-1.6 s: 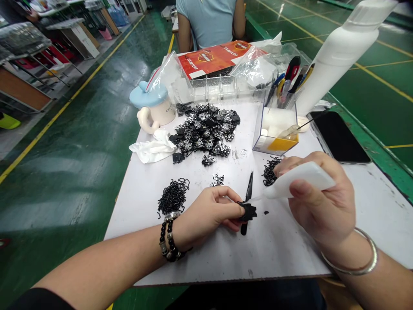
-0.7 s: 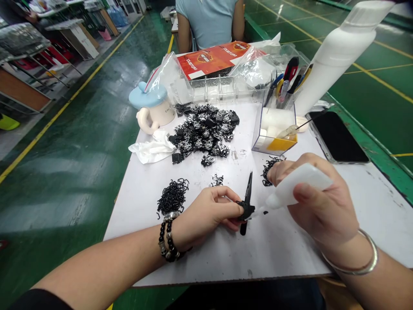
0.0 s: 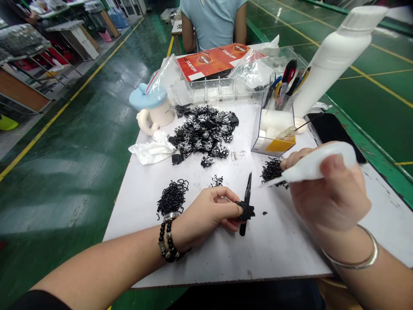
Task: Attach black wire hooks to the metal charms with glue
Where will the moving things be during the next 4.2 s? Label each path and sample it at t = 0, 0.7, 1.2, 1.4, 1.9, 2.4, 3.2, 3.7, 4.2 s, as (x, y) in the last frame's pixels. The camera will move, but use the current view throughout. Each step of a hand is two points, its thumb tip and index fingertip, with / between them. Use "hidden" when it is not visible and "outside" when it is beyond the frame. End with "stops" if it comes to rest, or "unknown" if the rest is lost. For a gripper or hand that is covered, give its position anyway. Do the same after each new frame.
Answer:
small white glue bottle: (313, 164) (242, 157) stops
thin dark applicator stick: (305, 125) (305, 125) (296, 128) (291, 139) (271, 178) (266, 179) (273, 189) hidden hidden
right hand: (319, 157)/(312, 164) (308, 125)/(328, 106) (312, 120)/(311, 108) unknown

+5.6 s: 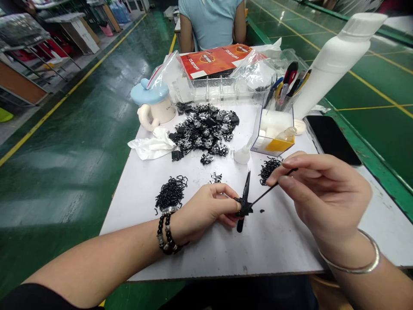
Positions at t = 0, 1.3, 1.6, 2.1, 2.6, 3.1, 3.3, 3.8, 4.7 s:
thin dark applicator stick: (274, 186) (273, 178) (272, 185) (270, 185) (333, 142) (296, 127) stops
left hand: (245, 208)/(239, 203) (244, 209)/(239, 204) (245, 209)/(239, 203) (245, 209)/(238, 204) (243, 209)/(238, 203) (245, 211)/(239, 204) (249, 211)/(241, 201) (250, 206)/(241, 197) (240, 212)/(247, 199)
right hand: (277, 180)/(286, 164) (288, 169)/(301, 152) (279, 179)/(288, 163) (277, 179)/(287, 163) (353, 134)/(389, 112) (292, 141)/(358, 85) (268, 202)/(267, 171) (250, 212)/(245, 197) (255, 207)/(249, 205)

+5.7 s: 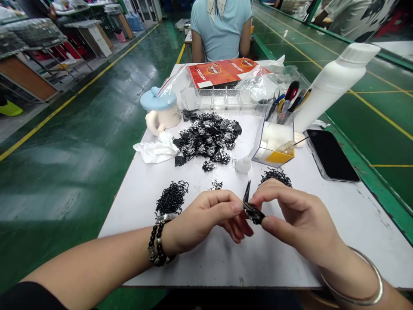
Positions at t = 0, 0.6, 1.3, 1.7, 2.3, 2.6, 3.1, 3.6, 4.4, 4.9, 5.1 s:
small white glue bottle: (243, 164) (243, 164) (243, 164) (259, 161) (317, 173) (304, 200) (298, 204) (297, 205) (301, 202) (297, 202) (315, 192)
black and silver metal charm: hidden (206, 166) (207, 165) (224, 195) (232, 199) (235, 202) stops
left hand: (247, 204)/(248, 221) (243, 202)/(241, 205) (213, 171)/(216, 168) (238, 206)/(240, 196) (246, 213)/(239, 193) (248, 217)/(242, 198) stops

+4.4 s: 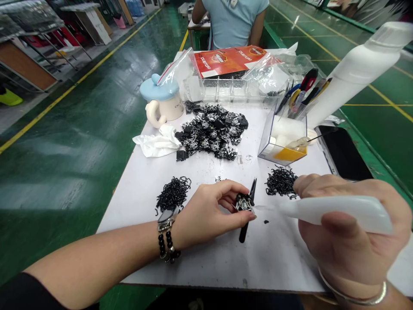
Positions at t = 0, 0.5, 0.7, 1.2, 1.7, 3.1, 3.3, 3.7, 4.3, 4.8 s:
small white glue bottle: (334, 212) (329, 211) (351, 199) (251, 158) stops
black and silver metal charm: (243, 203) (244, 204) (244, 204) (266, 262) (269, 270) (253, 212) (252, 211) (252, 209) (251, 208) (248, 202)
tiny silver metal piece: hidden hidden hidden hidden (220, 179) (254, 180) (258, 183) (253, 185) (256, 187) (255, 201)
left hand: (257, 219)/(249, 197) (256, 220)/(249, 197) (257, 220)/(250, 197) (272, 289)/(277, 252) (276, 295)/(290, 258) (259, 232)/(270, 200) (257, 233)/(269, 201) (258, 231)/(269, 200) (257, 228)/(268, 195) (254, 219)/(253, 185)
right hand: (326, 216)/(326, 201) (320, 212)/(317, 199) (360, 197)/(346, 192) (252, 165)/(262, 155) (229, 183)/(223, 181) (261, 185)/(256, 181) (262, 183)/(264, 185) (264, 188)/(257, 186) (263, 193)/(258, 188) (259, 207)/(257, 200)

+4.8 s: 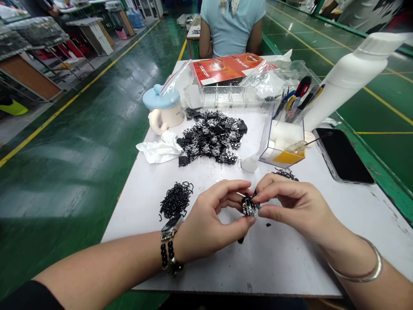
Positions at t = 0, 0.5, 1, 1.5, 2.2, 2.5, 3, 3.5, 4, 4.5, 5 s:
left hand: (255, 222)/(254, 189) (255, 217)/(248, 194) (253, 215)/(247, 192) (254, 215)/(247, 192) (252, 216)/(249, 193) (252, 216)/(249, 193) (251, 218)/(250, 194) (248, 214)/(250, 193) (251, 216)/(252, 194) (257, 221)/(250, 196) (255, 224)/(247, 198)
right hand: (260, 210)/(258, 203) (255, 206)/(251, 202) (258, 201)/(253, 198) (259, 207)/(258, 206) (261, 205)/(263, 208) (262, 206)/(263, 208) (261, 206)/(264, 210) (260, 206)/(259, 209) (262, 205)/(259, 208) (256, 202)/(255, 209) (256, 206)/(257, 208)

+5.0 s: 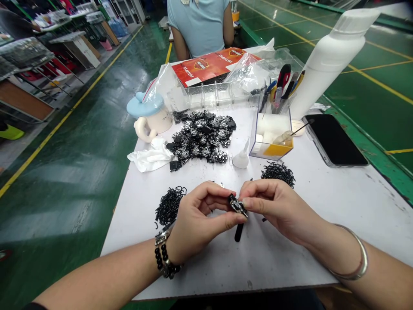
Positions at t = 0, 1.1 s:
right hand: (241, 206)/(244, 207) (252, 208)/(243, 211)

